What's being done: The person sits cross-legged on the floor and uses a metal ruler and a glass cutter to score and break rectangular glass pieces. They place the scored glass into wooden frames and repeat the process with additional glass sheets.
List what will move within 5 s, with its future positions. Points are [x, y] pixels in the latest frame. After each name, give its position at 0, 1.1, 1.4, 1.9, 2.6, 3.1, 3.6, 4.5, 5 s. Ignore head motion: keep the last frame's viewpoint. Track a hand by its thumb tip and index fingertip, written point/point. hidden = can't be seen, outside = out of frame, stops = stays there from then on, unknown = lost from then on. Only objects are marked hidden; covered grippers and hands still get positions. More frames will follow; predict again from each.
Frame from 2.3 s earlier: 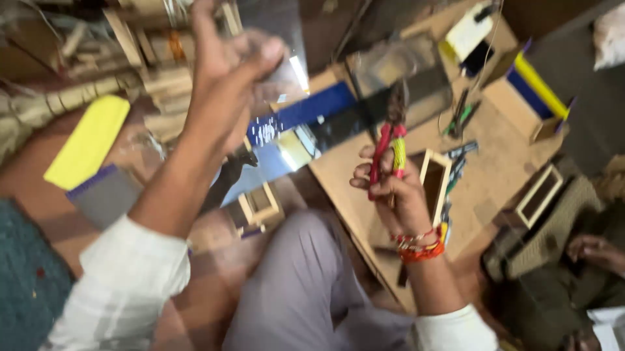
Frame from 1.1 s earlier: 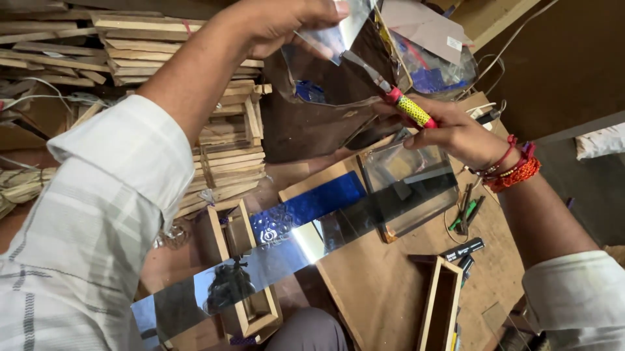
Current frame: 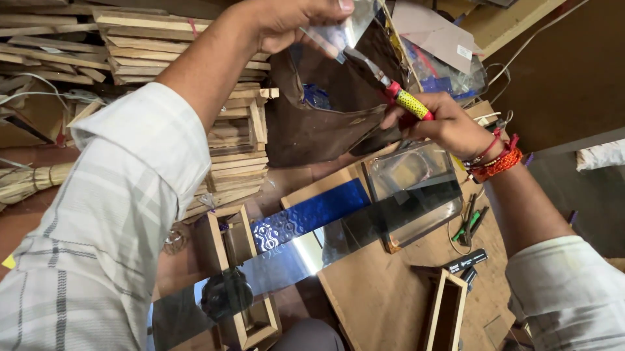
red-handled pliers: [400, 96] [390, 97] [407, 88] [374, 303] [383, 304] stops
short clear glass pane: [344, 27] [324, 36] [312, 81] [223, 292] [456, 336] [440, 319] outside outside [467, 332]
wooden frame box: [444, 310] [444, 310] [444, 310] [444, 310] [437, 317] [422, 306] [415, 343] [410, 337] [437, 315]
left hand: [348, 6]/[348, 19] [331, 14]/[333, 26] [309, 98]/[293, 39] [216, 315]/[209, 259] outside/[419, 330] outside/[401, 332] [393, 333]/[416, 319] [398, 308]/[414, 297] [398, 320]/[405, 296]
right hand: [414, 135]/[389, 124] [424, 115]/[400, 98] [435, 114]/[425, 95] [363, 314]/[359, 294] outside outside/[452, 349] outside outside outside

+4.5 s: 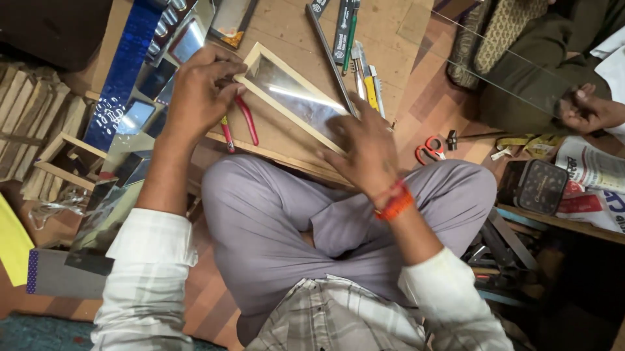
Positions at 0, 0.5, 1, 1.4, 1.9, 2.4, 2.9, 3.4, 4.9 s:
short clear glass pane: [295, 99] [302, 56] hidden hidden hidden hidden hidden hidden hidden
wooden frame box: [295, 101] [299, 61] outside hidden hidden hidden hidden hidden hidden
wooden frame box with grey side: [68, 275] [68, 275] [68, 275] [68, 275] [98, 258] [110, 174] [298, 99] [304, 115] [301, 109]
long clear glass strip: [493, 66] [493, 66] [493, 66] [493, 66] [493, 66] [493, 66] [493, 66] [533, 69] [351, 112]
left hand: [241, 90]/[243, 67] [236, 102]/[218, 76] [260, 146]/[252, 135] [238, 149]/[232, 141] [99, 288]/[75, 305] [131, 243]/[106, 238] [253, 130]/[253, 112] [279, 137]/[269, 110] [246, 130]/[239, 124]
right hand: [322, 153]/[334, 123] [339, 115]/[347, 74] outside unknown

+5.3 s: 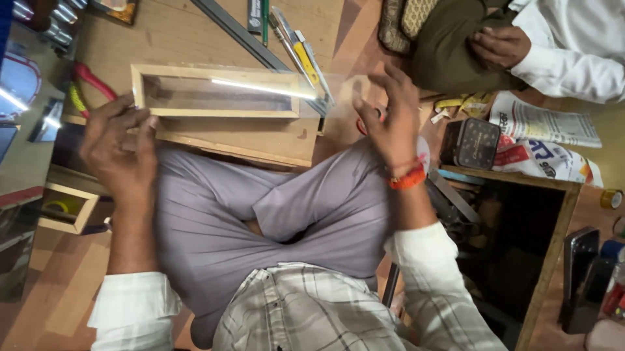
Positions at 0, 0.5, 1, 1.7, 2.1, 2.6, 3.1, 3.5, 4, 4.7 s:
wooden frame box with grey side: [217, 94] [215, 94] [218, 96] [219, 94] [212, 98] [201, 98] [170, 106] [181, 113] stops
long clear glass strip: [259, 93] [257, 92] [258, 93] [256, 91] [249, 93] [238, 94] [207, 98] [223, 96] [210, 91] outside
long mirror strip: [29, 127] [29, 127] [29, 127] [29, 127] [29, 127] [29, 127] [29, 127] [29, 127] [20, 95] outside
left hand: [152, 120]/[145, 114] [150, 121]/[145, 115] [150, 120]/[141, 110] [148, 116]/[138, 109] [146, 118]/[139, 109] [149, 115]/[141, 108] [141, 113]/[134, 107] [130, 118]/[85, 95] [65, 139]/outside outside
right hand: [362, 100]/[379, 72] [347, 126]/[381, 69] [344, 112]/[376, 66] [426, 326]/[545, 294] [396, 344]/[482, 315] [309, 191]/[311, 147] [298, 119]/[285, 79] [295, 119]/[283, 77] [299, 118]/[292, 77] [371, 61]/[401, 28]

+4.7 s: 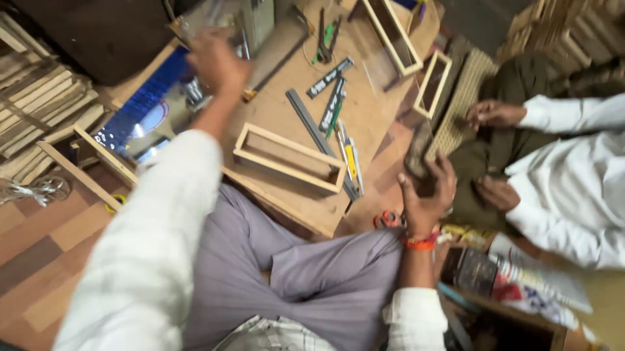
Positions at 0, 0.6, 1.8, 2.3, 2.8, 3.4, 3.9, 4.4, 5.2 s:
long clear glass strip: [400, 122] [401, 113] [402, 122] [386, 102] hidden hidden hidden hidden hidden
long mirror strip: [220, 68] [276, 23] [255, 53] [282, 83] [348, 172] [360, 182] [366, 186] [359, 183] [356, 182]
left hand: [241, 58]/[229, 29] [280, 45]/[270, 20] [271, 63]/[255, 42] [249, 125]/[250, 90] [328, 192]/[346, 161] [223, 151]/[223, 138] [241, 164]/[244, 149] stops
right hand: [401, 175]/[427, 161] [398, 170]/[423, 152] [385, 160]/[402, 143] [382, 119]/[386, 109] [415, 191]/[412, 187] [416, 204]/[413, 197] [421, 206]/[413, 201] [335, 210]/[348, 192] [348, 157]/[353, 150]

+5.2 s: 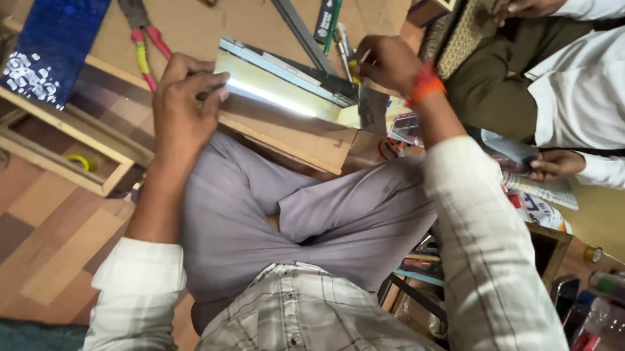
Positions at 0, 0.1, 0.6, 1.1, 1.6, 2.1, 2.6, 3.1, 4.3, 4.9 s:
long mirror strip: [379, 112] [378, 107] [376, 106] [366, 107] [353, 94] [354, 103] [377, 117] [394, 125] [384, 113] [396, 128]
grey metal ruler: [305, 37] [305, 37] [305, 37] [305, 37] [305, 37] [406, 56] [338, 133] [336, 135] [337, 133] [338, 145]
silver glass cutter: [344, 57] [341, 52] [344, 45] [347, 17] [323, 38] outside [350, 144] [387, 195] [411, 156] [405, 167]
left hand: [225, 92]/[226, 71] [224, 93]/[226, 71] [246, 106]/[229, 80] [337, 126]/[332, 108] [344, 113]/[344, 107] [336, 125]/[329, 120] [343, 123]/[349, 91] [338, 141]/[345, 101] [338, 134]/[351, 99] [338, 152]/[351, 106]
right hand: [354, 72]/[359, 62] [350, 71]/[353, 57] [343, 59]/[346, 36] [349, 21]/[359, 18] [336, 49]/[329, 29] outside [340, 146]/[350, 128] [391, 182]/[385, 166] [401, 142]/[401, 132] [379, 154]/[381, 142]

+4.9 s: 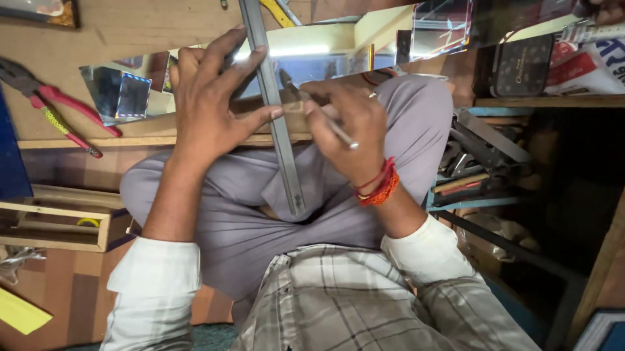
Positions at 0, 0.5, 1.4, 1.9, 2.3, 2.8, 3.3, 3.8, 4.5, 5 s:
long mirror strip: [337, 51] [335, 40] [332, 43] [325, 49] [331, 49] [330, 53] [329, 38] outside outside outside
short mirror piece: hidden hidden hidden hidden hidden hidden hidden [187, 63] [156, 43] [170, 34]
grey metal ruler: [274, 109] [274, 101] [273, 99] [274, 100] [273, 100] [273, 95] [369, 5] [354, 43] [315, 54] [320, 20]
silver glass cutter: [327, 119] [304, 83] [293, 61] [362, 104] [306, 160] [307, 152] [386, 113] [375, 121] [348, 138] [365, 119]
left hand: [280, 117]/[262, 55] [280, 115]/[264, 51] [281, 114]/[264, 49] [282, 115]/[263, 52] [281, 112]/[264, 53] [283, 113]/[263, 50] [270, 87]/[267, 43] [290, 25]/[277, 19] [252, 98]/[246, 83] [211, 72]/[196, 55]
right hand: [312, 104]/[310, 87] [281, 72]/[298, 62] [276, 58]/[284, 52] [332, 89]/[336, 77] [271, 173]/[300, 146] [283, 164]/[303, 147] [347, 125]/[381, 112] [343, 130]/[373, 119] [322, 156]/[348, 141] [326, 122]/[354, 108]

